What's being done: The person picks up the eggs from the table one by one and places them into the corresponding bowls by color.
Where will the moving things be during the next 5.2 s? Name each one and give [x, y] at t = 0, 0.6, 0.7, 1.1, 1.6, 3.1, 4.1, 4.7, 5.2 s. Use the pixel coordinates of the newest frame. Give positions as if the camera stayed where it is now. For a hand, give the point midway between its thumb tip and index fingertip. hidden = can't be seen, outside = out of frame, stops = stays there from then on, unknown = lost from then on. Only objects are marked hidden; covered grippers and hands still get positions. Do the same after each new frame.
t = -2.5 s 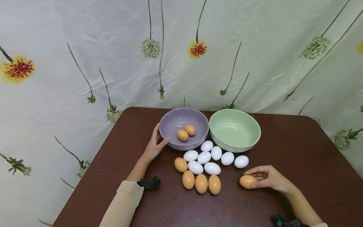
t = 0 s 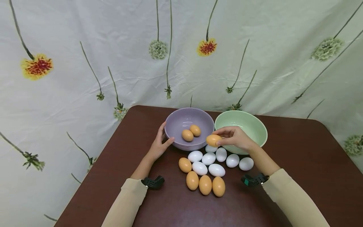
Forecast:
brown egg: [214, 140] [201, 133] [199, 133] [191, 134] [189, 136] [189, 141] [188, 138] stops
right hand: [207, 139] [194, 132] [192, 131] [184, 131] [181, 135] [181, 137] [193, 134] [195, 151] [206, 169]

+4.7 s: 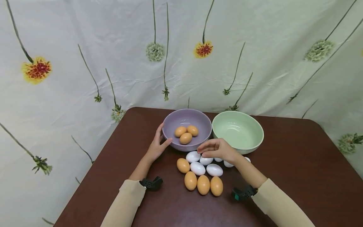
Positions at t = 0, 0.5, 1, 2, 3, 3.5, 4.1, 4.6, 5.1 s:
brown egg: [217, 186] [217, 186] [217, 186] [219, 190] [221, 177] [217, 165] [210, 149] [201, 137] [193, 131]
right hand: [193, 151] [204, 169] [211, 179] [211, 189] [213, 176] [210, 164] [202, 149] [193, 137] [186, 130]

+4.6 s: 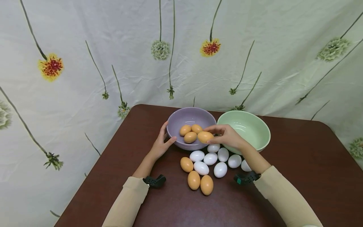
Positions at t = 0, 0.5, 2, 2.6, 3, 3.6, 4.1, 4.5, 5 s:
brown egg: [206, 137] [198, 130] [195, 134] [195, 136] [194, 137] [195, 134] [198, 133] stops
right hand: [198, 136] [190, 129] [186, 131] [186, 135] [186, 135] [185, 132] [187, 128] [191, 131] [197, 139]

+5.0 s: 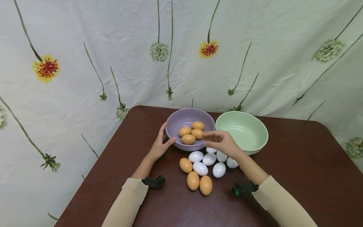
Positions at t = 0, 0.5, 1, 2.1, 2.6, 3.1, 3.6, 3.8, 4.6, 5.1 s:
brown egg: [206, 185] [206, 185] [206, 185] [207, 188] [208, 188] [209, 184] [209, 175] [209, 171] [205, 154] [199, 145]
right hand: [196, 140] [198, 151] [198, 168] [198, 187] [198, 190] [198, 185] [198, 175] [199, 171] [194, 154] [188, 145]

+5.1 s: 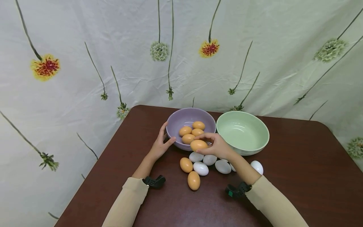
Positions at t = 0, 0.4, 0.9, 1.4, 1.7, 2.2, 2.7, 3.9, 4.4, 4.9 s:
brown egg: [199, 146] [195, 140] [191, 135] [188, 137] [188, 138] [188, 141] stops
right hand: [188, 145] [185, 138] [180, 133] [177, 136] [177, 138] [179, 141] [178, 141] [180, 132] [182, 133] [184, 139]

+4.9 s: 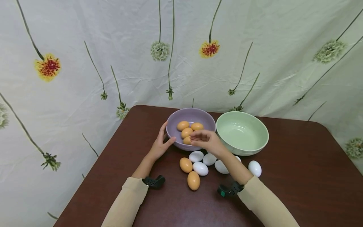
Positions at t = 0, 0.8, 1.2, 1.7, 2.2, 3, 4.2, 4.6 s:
brown egg: [193, 181] [193, 181] [193, 181] [194, 180] [194, 182] [193, 185] [196, 172] [197, 165]
right hand: [184, 140] [184, 166] [183, 174] [183, 179] [183, 182] [183, 186] [186, 171] [187, 164]

